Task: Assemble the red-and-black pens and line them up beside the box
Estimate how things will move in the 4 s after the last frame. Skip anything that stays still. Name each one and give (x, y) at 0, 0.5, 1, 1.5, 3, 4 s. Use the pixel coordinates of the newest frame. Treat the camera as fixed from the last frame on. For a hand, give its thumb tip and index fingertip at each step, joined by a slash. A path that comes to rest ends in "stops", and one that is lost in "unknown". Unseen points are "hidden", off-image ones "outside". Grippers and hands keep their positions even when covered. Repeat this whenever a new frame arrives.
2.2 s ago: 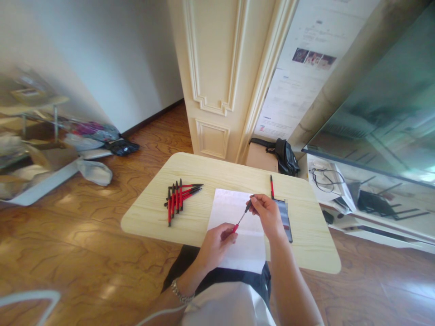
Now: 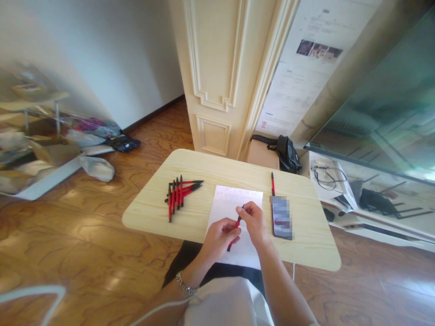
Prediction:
red-and-black pen: (237, 225) (235, 225) (234, 224) (234, 225) (227, 209) (265, 209)
left hand: (240, 228)/(239, 229) (239, 226)/(238, 226) (239, 227)/(238, 227) (239, 228)/(237, 229) (233, 210)/(231, 209) (231, 221)/(230, 215)
right hand: (241, 208)/(242, 211) (243, 205)/(237, 204) (242, 205)/(237, 205) (240, 207)/(239, 209) (242, 218)/(242, 212) (281, 195)/(274, 203)

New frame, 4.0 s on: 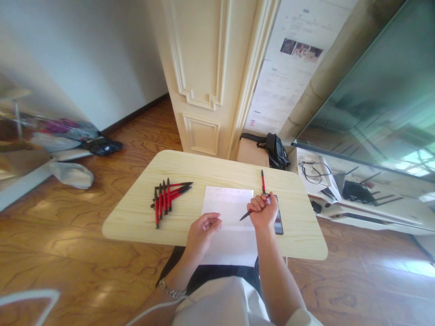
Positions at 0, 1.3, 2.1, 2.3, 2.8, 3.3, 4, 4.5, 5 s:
red-and-black pen: (256, 207) (249, 199) (245, 203) (245, 203) (255, 199) (258, 202) (255, 200) (237, 209) (271, 176)
left hand: (221, 222)/(220, 217) (223, 213)/(228, 205) (223, 213)/(226, 204) (223, 212)/(227, 204) (222, 213)/(227, 205) (222, 212)/(228, 205) (242, 226)/(244, 225) (234, 204)/(236, 206) (238, 210)/(238, 204)
right hand: (270, 192)/(264, 201) (243, 195)/(242, 197) (235, 200)/(235, 202) (235, 201)/(235, 203) (247, 194)/(246, 191) (272, 191)/(258, 204) (268, 192)/(261, 187) (247, 217)/(244, 213) (271, 186)/(269, 184)

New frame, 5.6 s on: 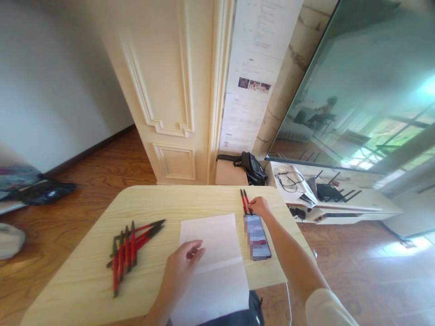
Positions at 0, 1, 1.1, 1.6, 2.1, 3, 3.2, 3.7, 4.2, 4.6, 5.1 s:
red-and-black pen (red barrel): (133, 244) (133, 244) (133, 244) (133, 244) (129, 245) (202, 261) (204, 258) (204, 263) (204, 263) (210, 262) (205, 270)
left hand: (203, 250)/(202, 243) (196, 252)/(196, 247) (190, 254)/(190, 250) (129, 260)/(130, 264) (137, 246)/(129, 252) (204, 265)/(199, 272) (206, 261)/(201, 268) (201, 264)/(196, 272) (187, 281)/(184, 291) (189, 277)/(187, 286) (208, 261)/(213, 265)
right hand: (249, 205)/(250, 206) (247, 205)/(249, 207) (248, 203)/(251, 204) (215, 262)/(216, 251) (216, 262)/(217, 250) (218, 257)/(216, 246) (218, 255)/(216, 245) (220, 252)/(218, 246) (202, 249)/(210, 249) (203, 245)/(211, 246) (211, 246)/(205, 244)

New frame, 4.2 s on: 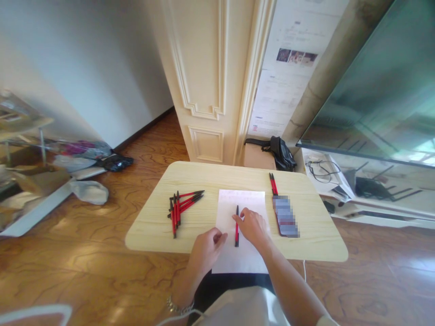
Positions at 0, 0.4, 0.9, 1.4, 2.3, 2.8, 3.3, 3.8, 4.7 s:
red-and-black pen (red barrel): (237, 226) (241, 227) (242, 229) (244, 230) (241, 232) (241, 230) (241, 231) (239, 232) (236, 237)
left hand: (226, 235)/(223, 242) (228, 232)/(226, 239) (245, 223)/(247, 228) (245, 222)/(245, 235) (245, 223)/(248, 224) (245, 223)/(248, 224) (245, 224)/(247, 222) (242, 225)/(244, 224) (239, 229)/(241, 227)
right hand: (236, 215)/(242, 217) (236, 213)/(241, 215) (247, 212)/(240, 211) (249, 204)/(240, 209) (248, 206)/(243, 209) (248, 206)/(241, 207) (246, 208)/(243, 207) (243, 210)/(242, 211) (241, 213)/(236, 213)

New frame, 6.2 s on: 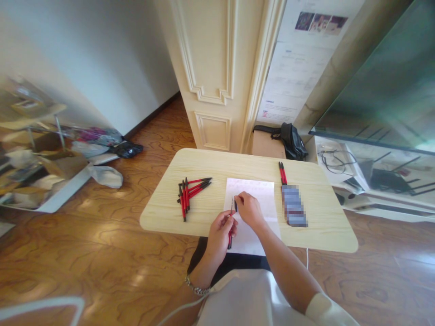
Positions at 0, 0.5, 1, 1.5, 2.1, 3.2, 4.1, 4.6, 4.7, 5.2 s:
red-and-black pen (red barrel): (230, 232) (238, 232) (232, 232) (240, 232) (238, 232) (251, 231) (250, 219) (262, 207) stops
thin pen ink refill: hidden (242, 206) (234, 203) (245, 204) (248, 202) stops
left hand: (234, 217)/(235, 213) (243, 219)/(243, 216) (236, 217)/(237, 214) (245, 218)/(246, 215) (241, 220)/(244, 214) (257, 218)/(250, 218) (252, 215)/(250, 211) (249, 216)/(246, 212) (248, 217)/(245, 213) (245, 214)/(245, 216)
right hand: (238, 197)/(237, 201) (248, 191)/(246, 196) (241, 201)/(243, 206) (246, 204)/(245, 207) (248, 201)/(247, 202) (254, 206)/(251, 204) (253, 219)/(252, 216) (262, 204)/(264, 204) (261, 204)/(262, 205) (270, 200)/(272, 209)

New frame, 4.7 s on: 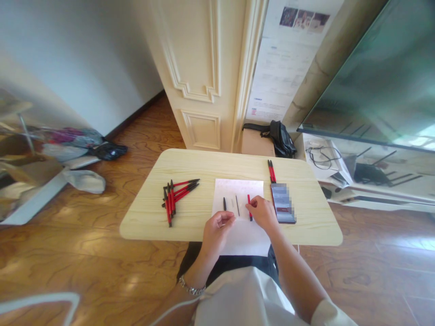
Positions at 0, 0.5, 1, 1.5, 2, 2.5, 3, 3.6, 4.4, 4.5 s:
red-and-black pen (red barrel): (249, 207) (250, 207) (250, 207) (250, 208) (251, 207) (239, 219) (230, 221) (230, 220) (232, 224) (232, 224)
left hand: (236, 219)/(233, 216) (232, 217)/(232, 219) (231, 222)/(233, 225) (230, 221)/(232, 224) (234, 221)/(235, 224) (243, 225)/(241, 214) (234, 220)/(236, 214) (237, 221)/(238, 214) (239, 224)/(242, 217) (238, 224)/(242, 217)
right hand: (249, 204)/(251, 205) (258, 201)/(260, 209) (261, 215)/(261, 219) (247, 199)/(251, 200) (249, 197)/(251, 202) (243, 218)/(238, 216) (245, 203)/(240, 201) (247, 203)/(242, 203) (244, 214)/(238, 216) (243, 215)/(238, 217)

